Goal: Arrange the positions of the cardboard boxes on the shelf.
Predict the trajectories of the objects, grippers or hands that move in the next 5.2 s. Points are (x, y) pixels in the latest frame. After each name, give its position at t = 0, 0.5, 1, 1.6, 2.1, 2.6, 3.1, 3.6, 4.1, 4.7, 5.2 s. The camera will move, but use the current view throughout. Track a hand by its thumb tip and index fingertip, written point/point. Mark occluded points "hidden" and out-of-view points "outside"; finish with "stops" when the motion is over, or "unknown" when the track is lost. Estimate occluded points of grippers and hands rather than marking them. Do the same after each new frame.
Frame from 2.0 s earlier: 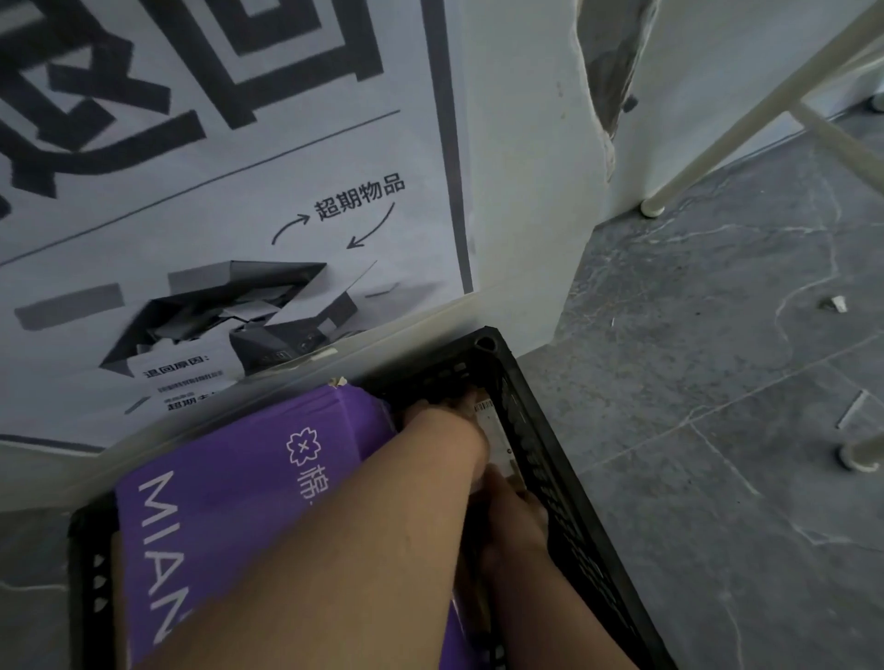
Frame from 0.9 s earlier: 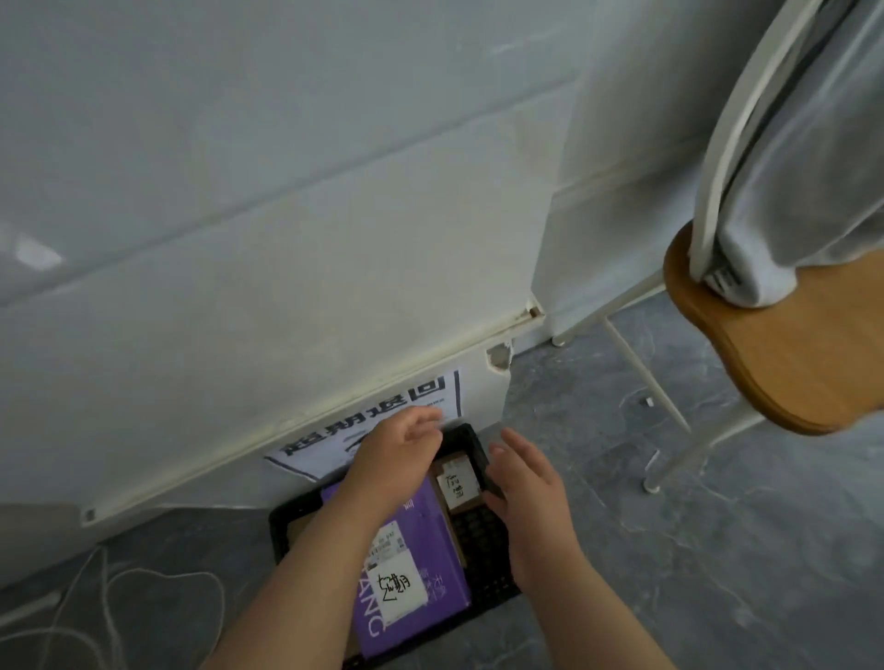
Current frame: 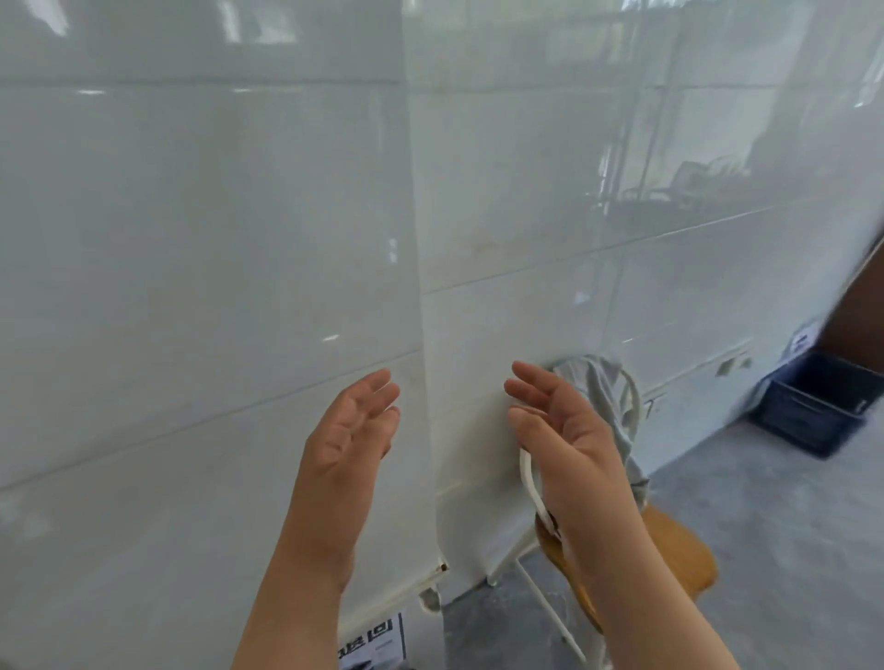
left hand: (393, 410)/(401, 371) (707, 463)/(745, 416) unknown
right hand: (507, 412)/(508, 368) outside unknown

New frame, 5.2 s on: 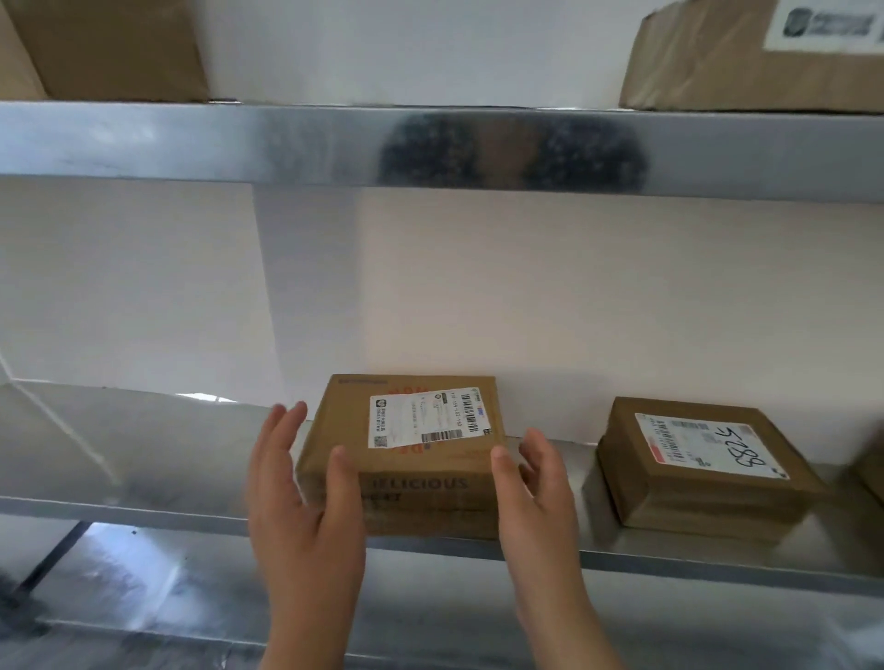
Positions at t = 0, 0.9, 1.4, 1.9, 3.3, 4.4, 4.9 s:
brown cardboard box marked 5288: (704, 459) (743, 466) (776, 465) (749, 471) (781, 487) stops
patterned cardboard box with white label: (873, 463) (873, 463) (873, 463) (873, 463) (873, 463) outside outside
left hand: (334, 447)/(301, 400) (690, 448)/(638, 427) (679, 468)/(667, 432) (658, 476)/(642, 441) outside outside outside
right hand: (502, 438)/(522, 419) (817, 477)/(799, 451) (858, 478)/(873, 469) (825, 482)/(839, 469) outside outside outside

